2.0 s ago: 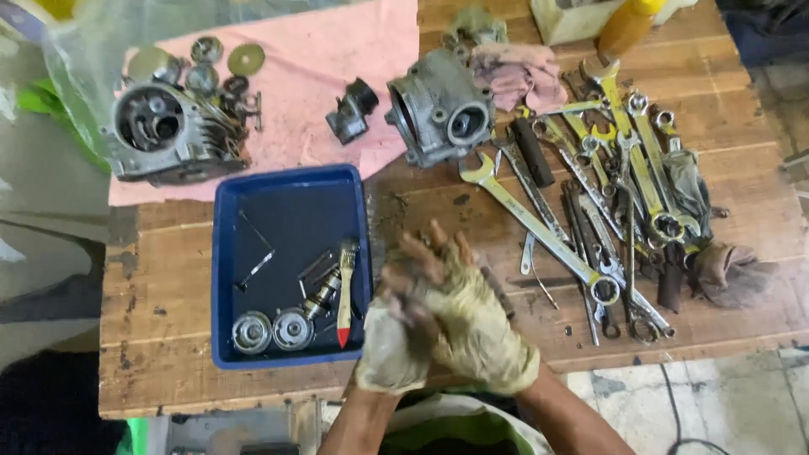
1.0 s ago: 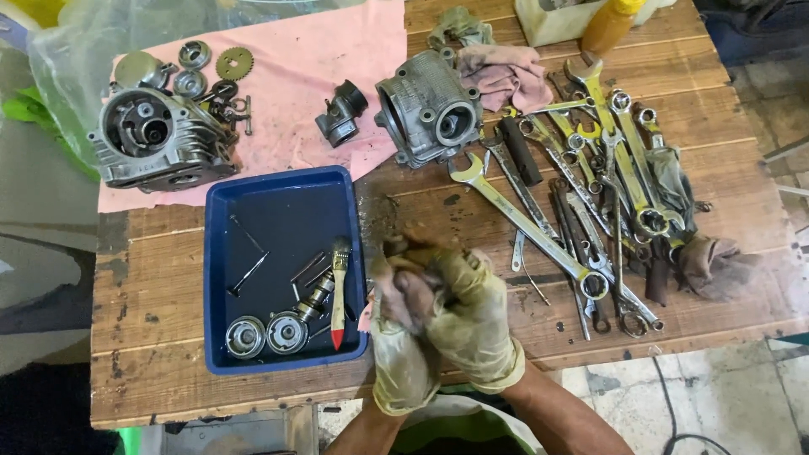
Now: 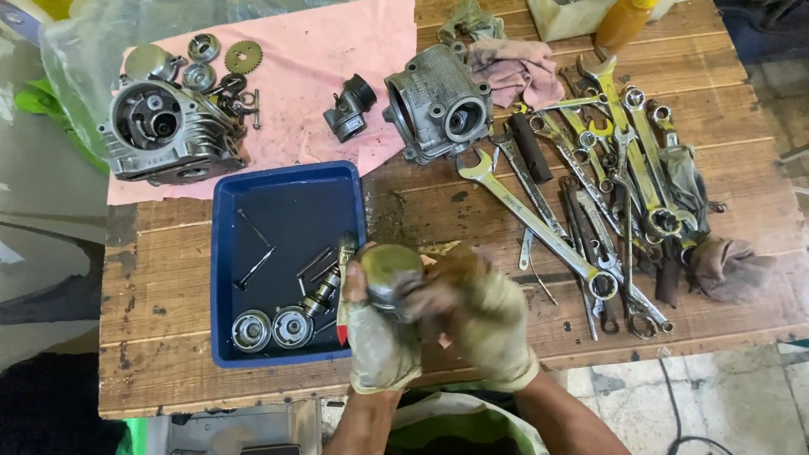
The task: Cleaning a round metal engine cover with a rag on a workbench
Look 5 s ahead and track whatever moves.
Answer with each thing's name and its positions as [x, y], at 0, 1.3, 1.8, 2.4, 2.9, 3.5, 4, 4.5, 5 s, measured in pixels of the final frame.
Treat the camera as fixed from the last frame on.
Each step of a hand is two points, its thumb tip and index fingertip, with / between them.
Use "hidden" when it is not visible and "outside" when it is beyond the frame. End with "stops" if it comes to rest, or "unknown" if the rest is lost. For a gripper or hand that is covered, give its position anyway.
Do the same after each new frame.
round metal engine cover: [391, 274] [397, 278] [406, 271] [469, 211] [430, 265] [400, 268] [416, 273] [413, 285] [433, 310]
dirty brown rag: [453, 281] [454, 284] [419, 291] [466, 278] [442, 304] [455, 288] [443, 279] [493, 293] [460, 285]
left hand: [353, 269]/[400, 257] [357, 260]/[414, 258] [364, 263]/[411, 264] [415, 290]/[413, 271] [389, 250]/[444, 258] [359, 262]/[366, 244] [392, 269]/[377, 249] [391, 276]/[408, 234] [417, 276]/[419, 281]
right hand: [450, 293]/[444, 277] [459, 307]/[463, 294] [422, 317]/[435, 251] [512, 226]/[532, 187] [450, 281]/[452, 223] [457, 293]/[458, 272] [433, 313]/[463, 260] [488, 307]/[501, 284] [440, 297]/[449, 310]

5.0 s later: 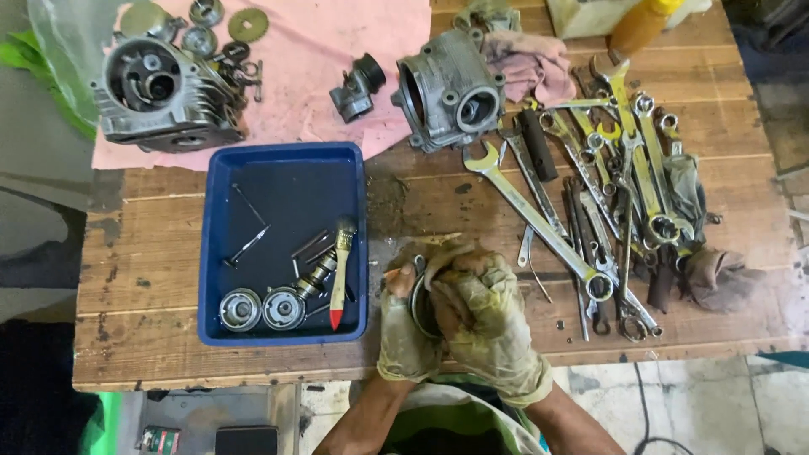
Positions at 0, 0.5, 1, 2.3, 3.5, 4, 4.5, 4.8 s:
round metal engine cover: [427, 301] [433, 312] [418, 304] [431, 292] [160, 300] [220, 273] [300, 280] [312, 291]
dirty brown rag: [453, 278] [450, 275] [533, 270] [464, 295] stops
small dark piece of sandpaper: [539, 278] [539, 278] hidden [539, 269] hidden [301, 225] [291, 243] [299, 261]
left hand: [413, 265]/[415, 270] [407, 271]/[448, 262] [387, 260]/[431, 250] [417, 279]/[454, 285] [86, 262]/[168, 240] [155, 241]/[222, 225] [256, 231]/[308, 230] [293, 237]/[325, 245]
right hand: [440, 287]/[447, 301] [436, 297]/[424, 281] [514, 252]/[527, 233] [549, 272]/[547, 263] [327, 218]/[320, 215] [322, 213]/[314, 212] [306, 245]/[307, 235] [309, 265]/[319, 255]

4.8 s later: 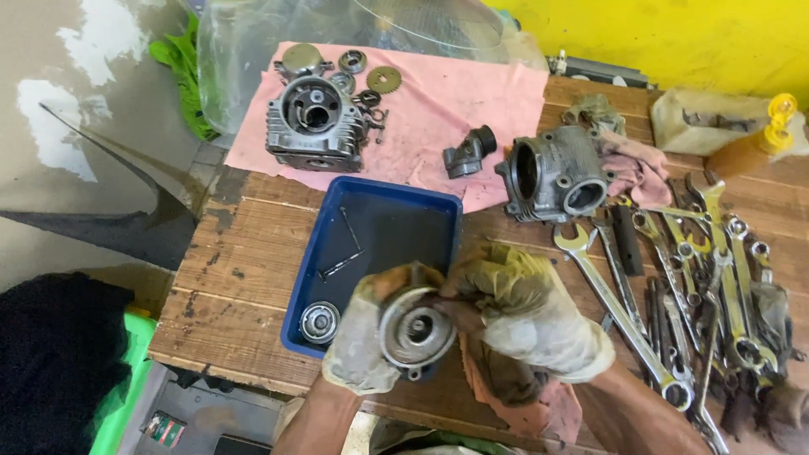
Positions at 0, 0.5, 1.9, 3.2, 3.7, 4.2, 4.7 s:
round metal engine cover: [417, 327] [433, 343] [467, 377] [461, 338] [456, 331] [442, 338] [435, 336]
small dark piece of sandpaper: [442, 301] [471, 322] hidden [460, 351] [446, 359] [440, 330] [477, 307]
left hand: [413, 273]/[438, 288] [437, 288]/[437, 322] [479, 308]/[489, 311] [451, 301]/[482, 306] [443, 286]/[479, 302] [426, 287]/[463, 300] [425, 300]/[456, 302]
right hand: [436, 304]/[445, 298] [463, 328]/[464, 320] [478, 372]/[475, 350] [469, 360]/[457, 342] [472, 364]/[447, 334] [456, 366]/[442, 336] [490, 320]/[477, 304]

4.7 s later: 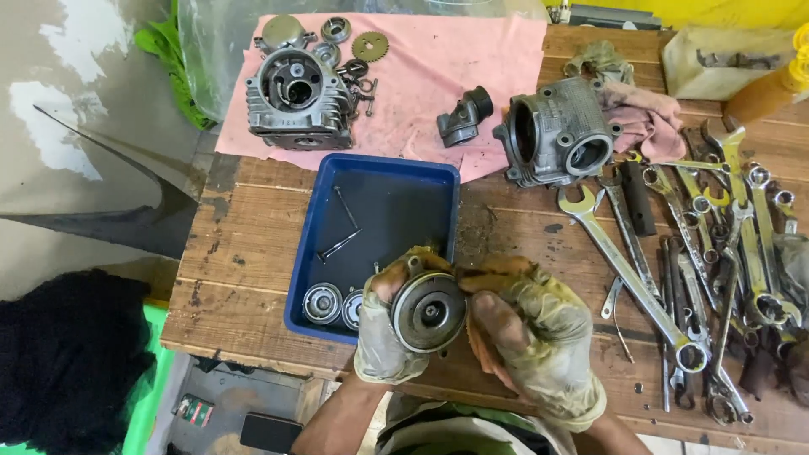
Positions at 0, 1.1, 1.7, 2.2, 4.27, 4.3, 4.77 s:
round metal engine cover: [429, 311] [432, 291] [436, 295] [454, 318] [469, 338] [470, 338] [455, 332]
small dark piece of sandpaper: [470, 278] [430, 318] [432, 326] [458, 319] hidden hidden [488, 314]
left hand: [415, 275]/[449, 274] [405, 266]/[438, 254] [413, 256]/[453, 264] [422, 278]/[467, 279] [437, 284]/[485, 289] [435, 285]/[486, 291] [454, 287]/[488, 289]
right hand: [484, 291]/[471, 275] [424, 310]/[433, 306] [421, 328]/[441, 315] [572, 286]/[515, 273] [465, 346]/[478, 315] [477, 339]/[478, 311] [485, 311]/[490, 297]

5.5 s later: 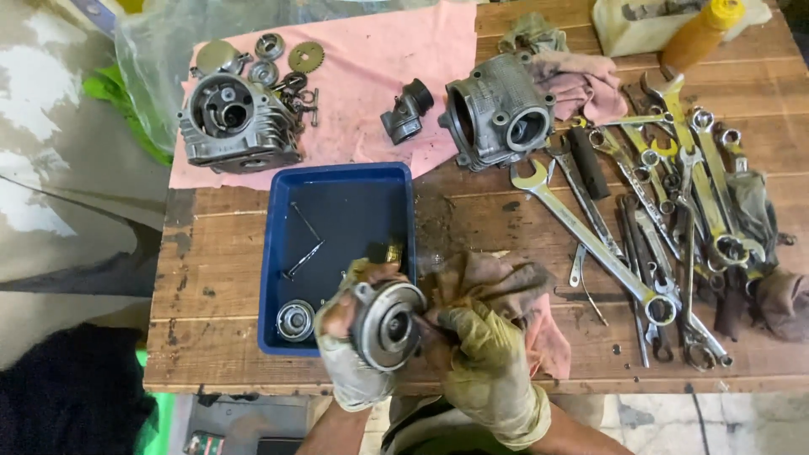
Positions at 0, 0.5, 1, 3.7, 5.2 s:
round metal engine cover: [389, 326] [415, 337] [405, 336] [387, 304] [417, 296]
small dark piece of sandpaper: [432, 326] [425, 324] [417, 321] [420, 300] [439, 249]
left hand: [346, 294]/[390, 276] [371, 306]/[437, 280] [385, 295]/[398, 303] [348, 275]/[360, 293] [385, 274]/[413, 240]
right hand: [429, 325]/[430, 321] [546, 284]/[472, 280] [444, 310]/[426, 305] [435, 298]/[434, 284] [451, 249]/[442, 240]

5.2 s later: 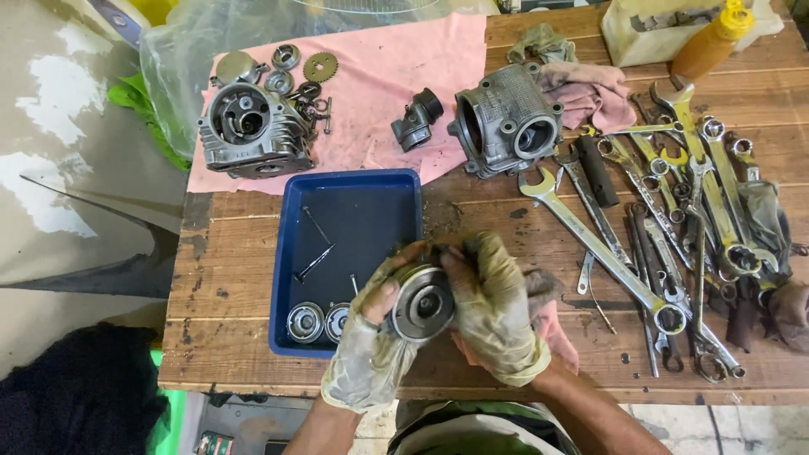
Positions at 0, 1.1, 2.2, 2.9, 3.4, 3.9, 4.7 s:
small dark piece of sandpaper: [442, 255] [408, 316] [417, 305] [409, 295] [419, 298] [451, 261] [441, 293]
left hand: [391, 279]/[420, 247] [392, 287]/[417, 267] [402, 284]/[412, 266] [384, 287]/[403, 268] [386, 298]/[409, 274] [375, 286]/[406, 268] [402, 298]/[426, 250]
right hand: [455, 255]/[446, 246] [448, 298]/[459, 287] [428, 316]/[423, 286] [418, 313]/[406, 289] [418, 323]/[402, 292] [497, 276]/[497, 253] [457, 298]/[445, 279]

